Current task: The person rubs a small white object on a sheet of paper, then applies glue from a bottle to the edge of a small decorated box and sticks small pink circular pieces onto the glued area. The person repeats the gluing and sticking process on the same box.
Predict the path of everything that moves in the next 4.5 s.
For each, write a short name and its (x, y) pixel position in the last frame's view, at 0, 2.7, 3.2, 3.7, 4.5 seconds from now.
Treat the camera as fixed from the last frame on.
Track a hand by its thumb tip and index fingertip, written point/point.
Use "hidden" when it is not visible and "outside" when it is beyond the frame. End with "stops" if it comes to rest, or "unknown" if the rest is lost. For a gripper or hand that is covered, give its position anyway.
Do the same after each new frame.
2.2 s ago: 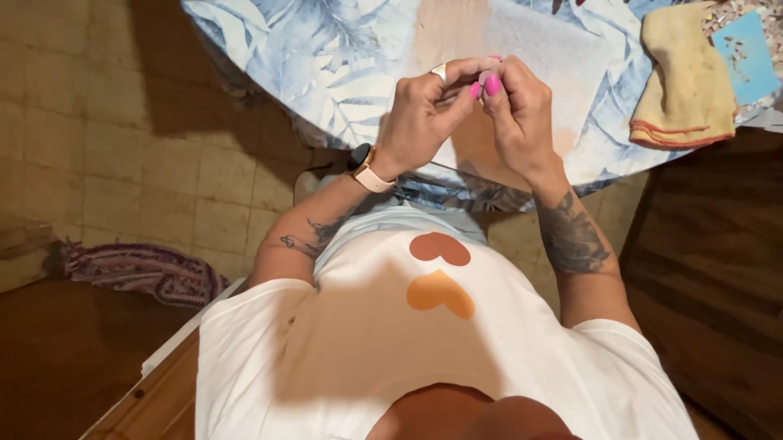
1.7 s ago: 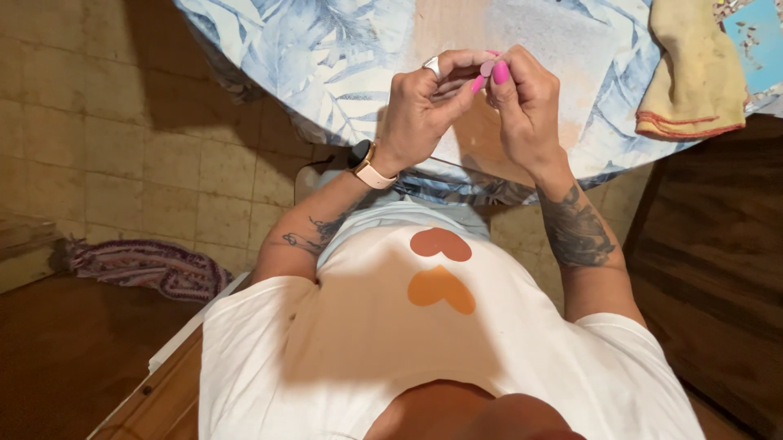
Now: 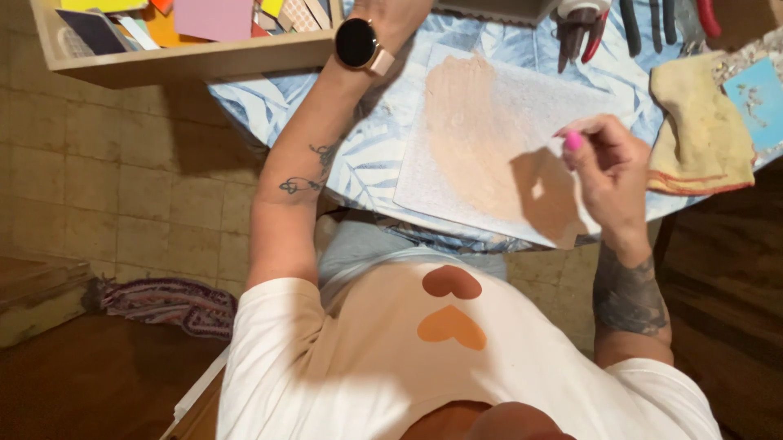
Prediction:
yellow cloth with red trim: (697, 126) (697, 126) (697, 126) (697, 126) (653, 167)
right hand: (573, 130)/(566, 134) (566, 67)/(567, 59) (562, 68)/(565, 54) (461, 166)/(477, 94) (675, 144)/(682, 145)

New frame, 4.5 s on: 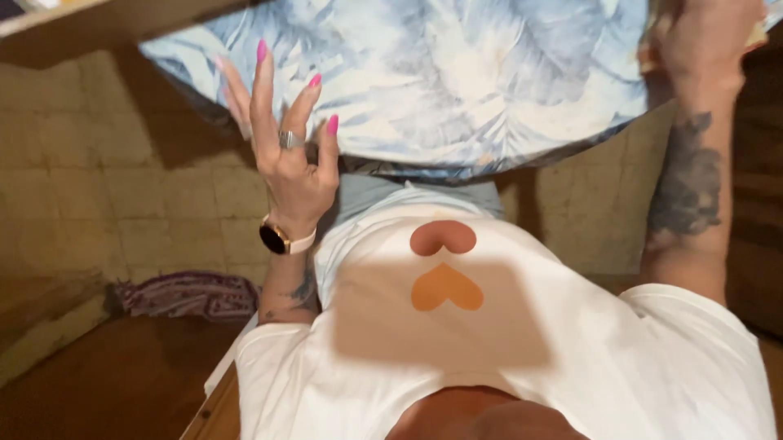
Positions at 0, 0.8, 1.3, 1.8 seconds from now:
yellow cloth with red trim: (655, 43) (396, 62) (563, 52) (730, 25)
left hand: (328, 112)/(325, 81) (278, 116)/(287, 89) (325, 89)/(340, 75) (381, 87)/(390, 60)
right hand: (678, 10)/(685, 9) (352, 98)/(329, 82) (532, 20)/(517, 9) outside

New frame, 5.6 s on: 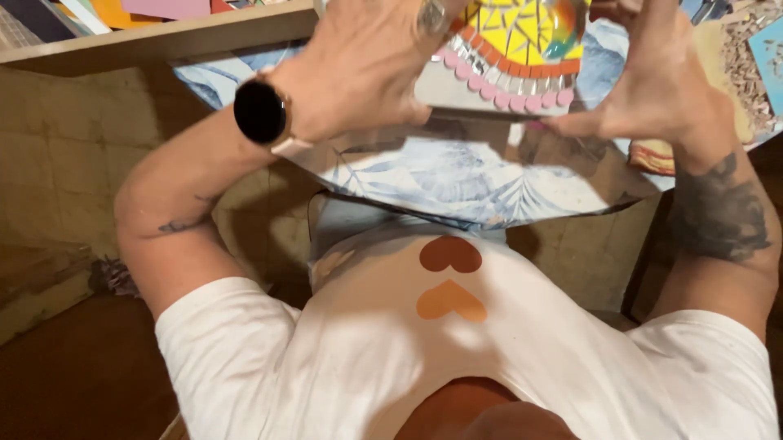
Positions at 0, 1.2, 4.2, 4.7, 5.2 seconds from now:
right hand: (542, 111)/outside (699, 12)/outside unknown

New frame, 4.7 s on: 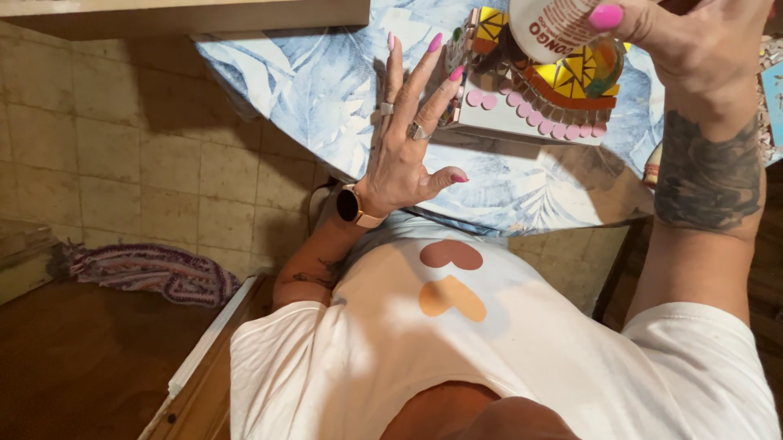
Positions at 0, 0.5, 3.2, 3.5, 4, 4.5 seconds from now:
white glue bottle: (565, 22) hidden (689, 56) (648, 68) (660, 51) (660, 51)
left hand: (463, 182)/(456, 79) (465, 183)/(455, 81) (456, 114)/(457, 77) (452, 115)/(459, 88) (450, 121)/(452, 85) (447, 122)/(449, 81)

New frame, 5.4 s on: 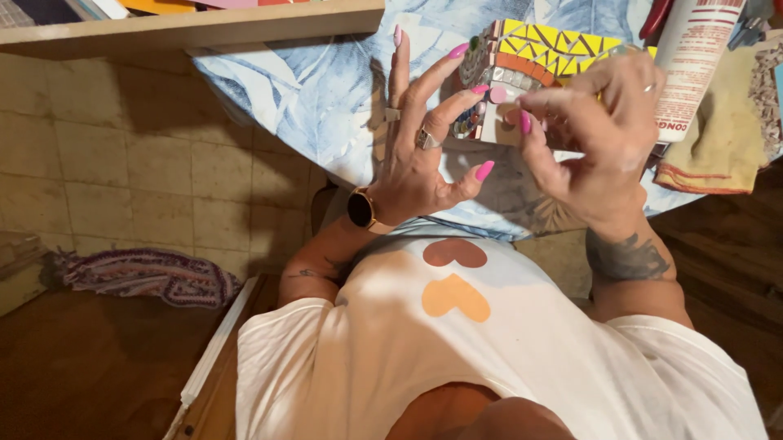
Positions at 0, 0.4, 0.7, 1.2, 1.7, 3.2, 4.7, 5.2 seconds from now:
left hand: (488, 164)/(480, 92) (487, 164)/(482, 91) (484, 164)/(478, 89) (507, 197)/(492, 81) (504, 191)/(494, 82) (497, 187)/(482, 76) (494, 188)/(481, 79) (485, 199)/(474, 101)
right hand: (534, 116)/(538, 100) (510, 111)/(500, 95) (512, 108)/(504, 95) (531, 115)/(525, 101) (518, 112)/(508, 99) (516, 103)/(535, 95) (541, 114)/(553, 85) (529, 103)/(543, 103)

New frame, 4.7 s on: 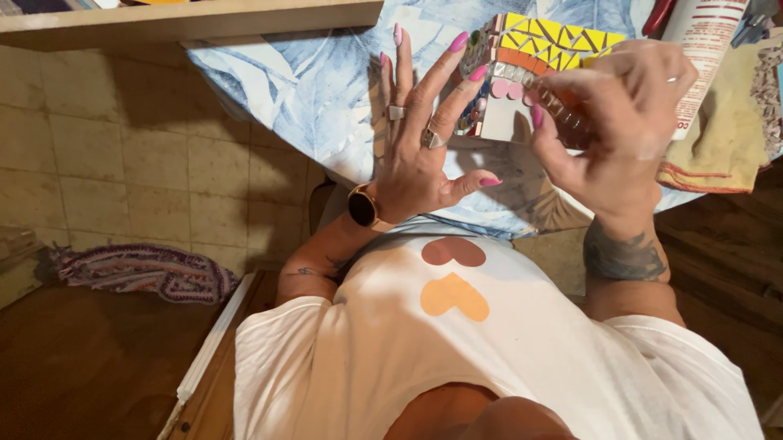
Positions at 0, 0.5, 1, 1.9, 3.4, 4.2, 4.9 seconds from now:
white glue bottle: (700, 61) (700, 61) (700, 61) (662, 95) (729, 176) (691, 119) (742, 133)
small pink round tile: hidden (530, 104) (571, 184) (576, 225) (574, 214) (576, 227) (556, 164)
left hand: (494, 187)/(482, 75) (484, 197)/(474, 96) (547, 226)/(523, 180) (580, 233)/(576, 214) (573, 215)/(563, 208) (559, 235)/(582, 230) (536, 164)/(551, 174)
right hand: (542, 111)/(555, 81) (530, 99)/(544, 99) (573, 191)/(594, 181) (648, 80)/(680, 115) (729, 217)/outside (669, 98)/(717, 89) (558, 173)/(587, 159)

